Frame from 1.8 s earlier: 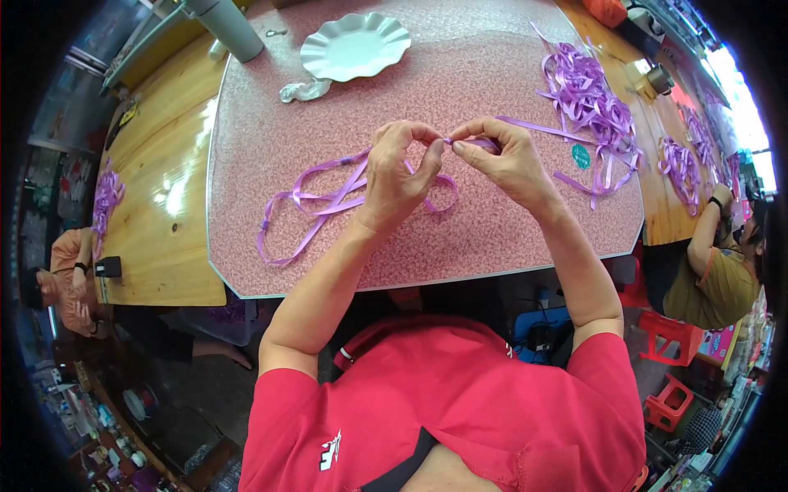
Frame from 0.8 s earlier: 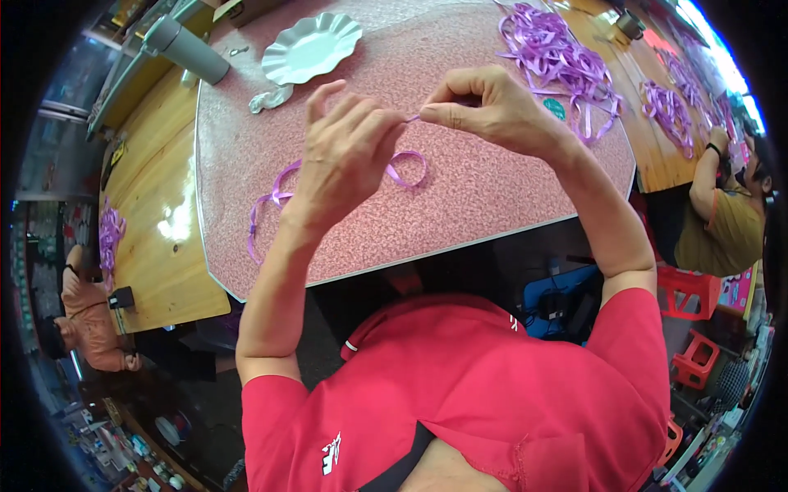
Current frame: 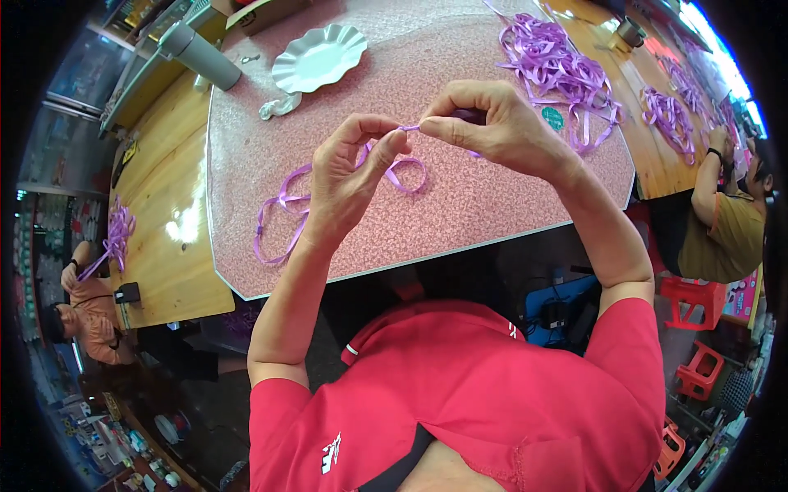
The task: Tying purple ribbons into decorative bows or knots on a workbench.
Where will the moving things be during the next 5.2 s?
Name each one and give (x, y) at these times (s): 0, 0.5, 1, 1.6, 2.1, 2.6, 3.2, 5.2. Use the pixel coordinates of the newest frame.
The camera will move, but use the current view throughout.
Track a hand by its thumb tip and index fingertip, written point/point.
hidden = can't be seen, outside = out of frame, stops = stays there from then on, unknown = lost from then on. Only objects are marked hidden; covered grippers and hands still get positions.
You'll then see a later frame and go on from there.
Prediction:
purple satin ribbon with beads: (411, 128) (445, 136) (407, 134) (432, 149) (431, 160) (431, 163) (427, 169) (441, 172)
left hand: (404, 141)/(399, 130) (402, 146)/(401, 138) (398, 140)/(401, 132) (388, 110)/(374, 104) (392, 121)/(381, 112) stops
right hand: (425, 131)/(424, 127) (421, 145)/(412, 131) (417, 138)/(408, 126) (403, 99)/(400, 94) (403, 117)/(396, 109) stops

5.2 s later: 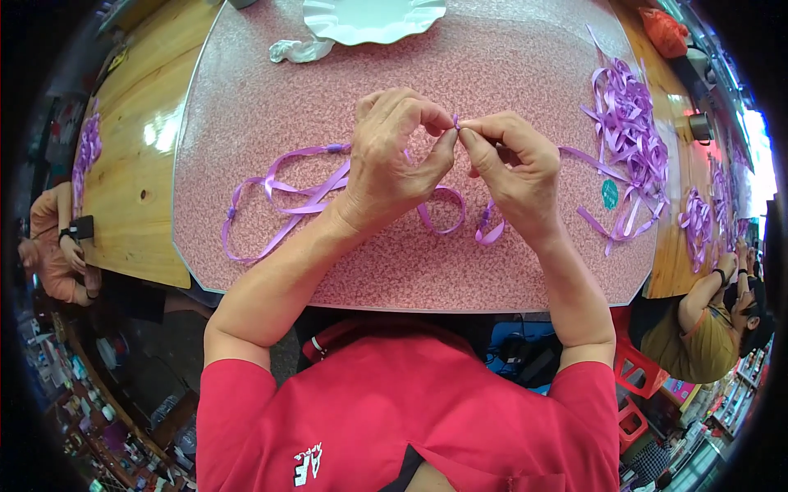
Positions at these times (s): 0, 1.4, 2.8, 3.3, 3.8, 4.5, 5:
purple satin ribbon with beads: (488, 226) (487, 222) (487, 220) (488, 213) (467, 175) (464, 204) (466, 204)
right hand: (467, 137)/(462, 127) (470, 134)/(468, 120) (466, 144)/(467, 134) (463, 144)/(470, 135) (476, 131)/(478, 124) (467, 145)/(472, 136) (466, 143)/(469, 135)

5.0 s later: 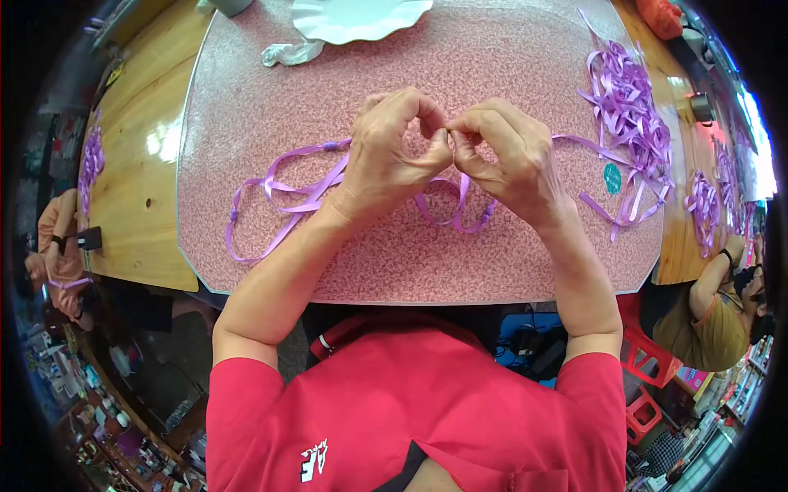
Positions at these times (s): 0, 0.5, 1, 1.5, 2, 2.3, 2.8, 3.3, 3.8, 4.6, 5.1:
purple satin ribbon with beads: (464, 194) (463, 194) (462, 195) (456, 187) (457, 183) (462, 176) (461, 173) (467, 173) (482, 184) (480, 185) (476, 196)
left hand: (438, 136)/(434, 126) (444, 130)/(435, 124) (439, 133)/(435, 126) (436, 126)/(429, 124) (438, 129)/(431, 119) (437, 127)/(440, 106) (448, 124)/(446, 106) (448, 127)/(444, 110) (452, 128)/(443, 114) (443, 123)/(437, 114) (434, 130)/(429, 125)
right hand: (460, 133)/(463, 124) (462, 130)/(465, 122) (455, 133)/(461, 126) (456, 131)/(459, 120) (458, 133)/(462, 121) (463, 122)/(468, 111) (465, 120)/(472, 109) (469, 119)/(462, 110) (466, 115)/(459, 121) (461, 119)/(459, 119) (453, 129)/(458, 125)

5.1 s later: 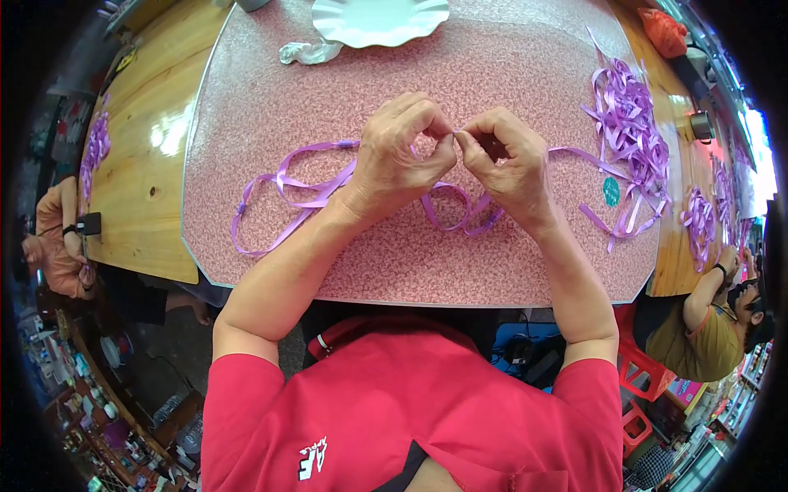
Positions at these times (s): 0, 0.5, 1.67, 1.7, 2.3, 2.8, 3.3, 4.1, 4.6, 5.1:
purple satin ribbon with beads: (483, 202) (484, 194) (478, 187) (478, 187) (477, 186) (479, 187) (479, 188) (478, 192) (481, 198) (485, 190)
left hand: (445, 136)/(441, 132) (444, 136)/(440, 134) (448, 128)/(449, 116) (449, 128)/(448, 117) (448, 125)/(443, 116) (456, 137)/(467, 106) (453, 125)/(464, 118) (415, 80)/(424, 82) (454, 126)/(444, 135) (446, 127)/(436, 116)

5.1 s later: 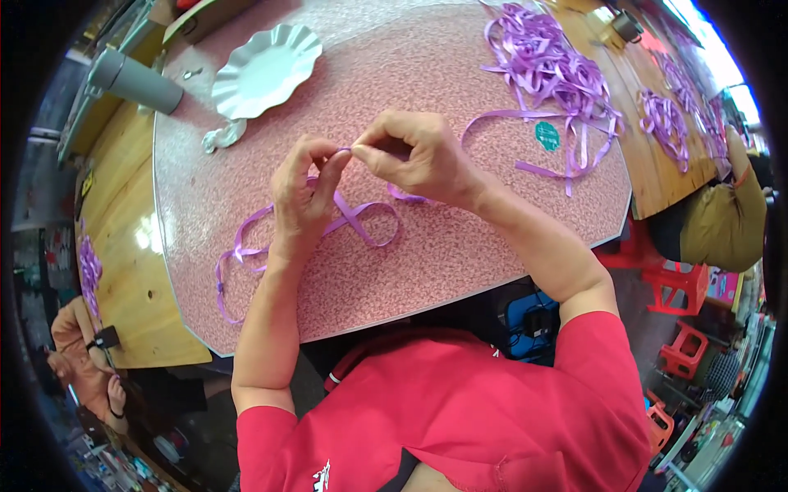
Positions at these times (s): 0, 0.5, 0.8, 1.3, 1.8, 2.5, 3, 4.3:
purple satin ribbon with beads: (405, 196) (392, 160) (409, 196) (406, 201) (409, 203) (410, 204) (408, 203) (534, 173)
left hand: (348, 155)/(335, 150) (329, 158)/(343, 171) (349, 161)/(348, 138) (349, 160)/(343, 147) (348, 160)/(345, 151) (340, 161)/(347, 159) (346, 163)/(343, 156) (408, 203)/(420, 172)
right hand: (358, 154)/(361, 147) (353, 165)/(352, 152) (355, 150)/(354, 145) (353, 155)/(356, 151) (356, 154)/(358, 151) (364, 155)/(365, 152) (362, 157)/(359, 152) (415, 190)/(408, 184)

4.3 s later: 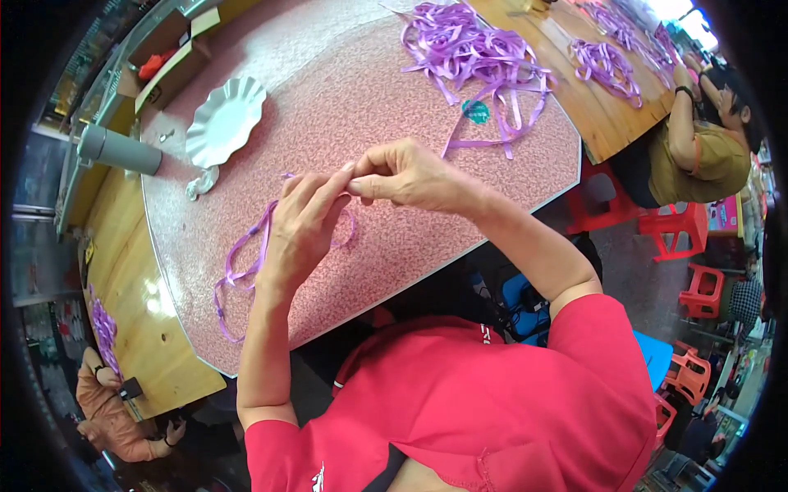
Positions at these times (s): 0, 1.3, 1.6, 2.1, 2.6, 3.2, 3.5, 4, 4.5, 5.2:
purple satin ribbon with beads: (458, 144) (358, 195) (309, 172) (273, 217) (268, 209) (362, 201) (314, 217) (304, 217) (307, 151) (421, 277)
left hand: (354, 201)/(354, 172) (273, 257)/(284, 243) (278, 211)/(295, 209) (175, 272)/(191, 268) (124, 315)/(135, 319) (233, 241)/(248, 219) (360, 179)/(396, 138) (324, 188)/(382, 140) (202, 190)/(222, 157) (271, 223)/(303, 193)
right hand: (354, 188)/(352, 185) (381, 175)/(376, 171) (356, 156)/(352, 148) (391, 171)/(393, 167) (480, 121)/(479, 124) (454, 145)/(429, 129) (403, 201)/(385, 177) (374, 206)/(360, 180) (528, 112)/(494, 92) (582, 110)/(567, 88)

